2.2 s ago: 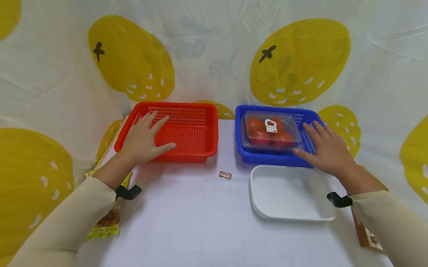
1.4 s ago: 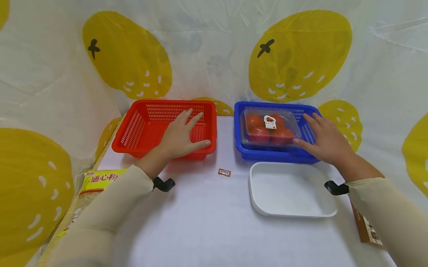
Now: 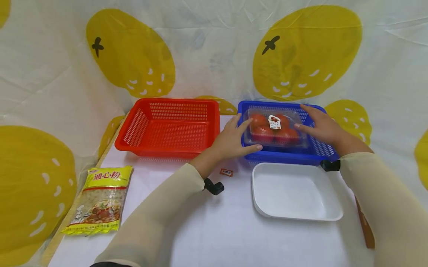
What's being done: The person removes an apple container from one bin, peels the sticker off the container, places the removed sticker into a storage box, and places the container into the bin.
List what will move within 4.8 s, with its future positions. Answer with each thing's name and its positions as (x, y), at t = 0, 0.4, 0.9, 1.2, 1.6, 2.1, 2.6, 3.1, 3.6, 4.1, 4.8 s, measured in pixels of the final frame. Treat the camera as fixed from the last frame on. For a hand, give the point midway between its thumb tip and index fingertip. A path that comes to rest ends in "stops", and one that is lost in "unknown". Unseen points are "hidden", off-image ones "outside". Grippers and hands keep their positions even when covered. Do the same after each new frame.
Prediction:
clear plastic container of red fruit: (275, 127) (275, 127) (275, 127) (275, 127) (275, 127) (275, 127) (275, 129) (277, 130) (279, 130) (285, 122) (290, 111)
white fruit label sticker: (275, 122) (275, 122) (275, 122) (275, 122) (275, 122) (275, 122) (274, 124) (275, 124) (277, 124) (284, 116) (291, 103)
right hand: (303, 114) (305, 111) (302, 112) (301, 111) (298, 113) (298, 114) (295, 117) (297, 115) (302, 114) (311, 107) (323, 96)

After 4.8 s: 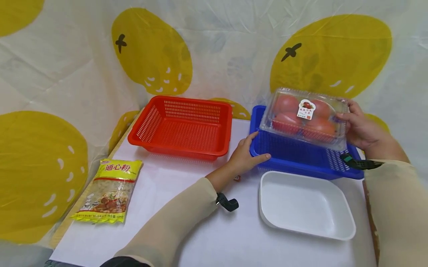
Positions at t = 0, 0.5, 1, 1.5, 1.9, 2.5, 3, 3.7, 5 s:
clear plastic container of red fruit: (305, 118) (312, 122) (295, 144) (257, 163) (224, 173) (182, 188) (170, 198) (166, 198) (166, 198)
white fruit label sticker: (306, 110) (313, 113) (296, 134) (257, 154) (224, 164) (182, 180) (169, 191) (165, 192) (165, 192)
left hand: (269, 143) (262, 122) (251, 118) (218, 128) (182, 137) (147, 149) (143, 160) (141, 164) (155, 180)
right hand: (343, 105) (347, 110) (338, 128) (298, 146) (263, 155) (221, 169) (204, 182) (202, 181) (177, 177)

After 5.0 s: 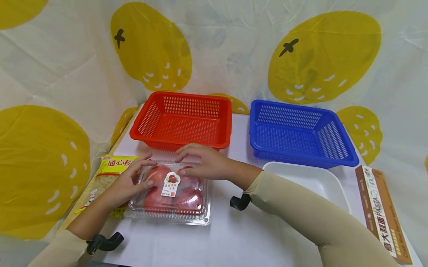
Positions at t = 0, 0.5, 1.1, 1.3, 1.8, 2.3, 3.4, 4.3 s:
white fruit label sticker: (171, 185) (171, 185) (171, 186) (171, 187) (171, 187) (171, 188) (216, 180) (279, 182)
right hand: (182, 170) (171, 176) (171, 178) (173, 179) (174, 177) (175, 176) (227, 172) (294, 177)

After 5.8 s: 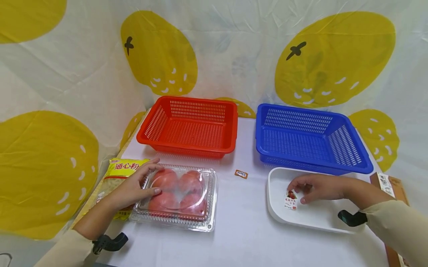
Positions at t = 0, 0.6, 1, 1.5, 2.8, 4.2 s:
left hand: (166, 180) (166, 179) (160, 173) (141, 149) (147, 131) (147, 132)
right hand: (299, 198) (290, 188) (258, 182) (232, 175) (206, 175) (211, 175)

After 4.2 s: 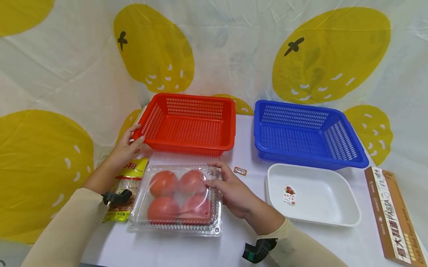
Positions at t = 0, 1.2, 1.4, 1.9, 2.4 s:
clear plastic container of red fruit: (178, 198) (188, 115) (187, 116) (185, 118) (180, 118)
right hand: (211, 174) (216, 94) (213, 97) (209, 99) (204, 99)

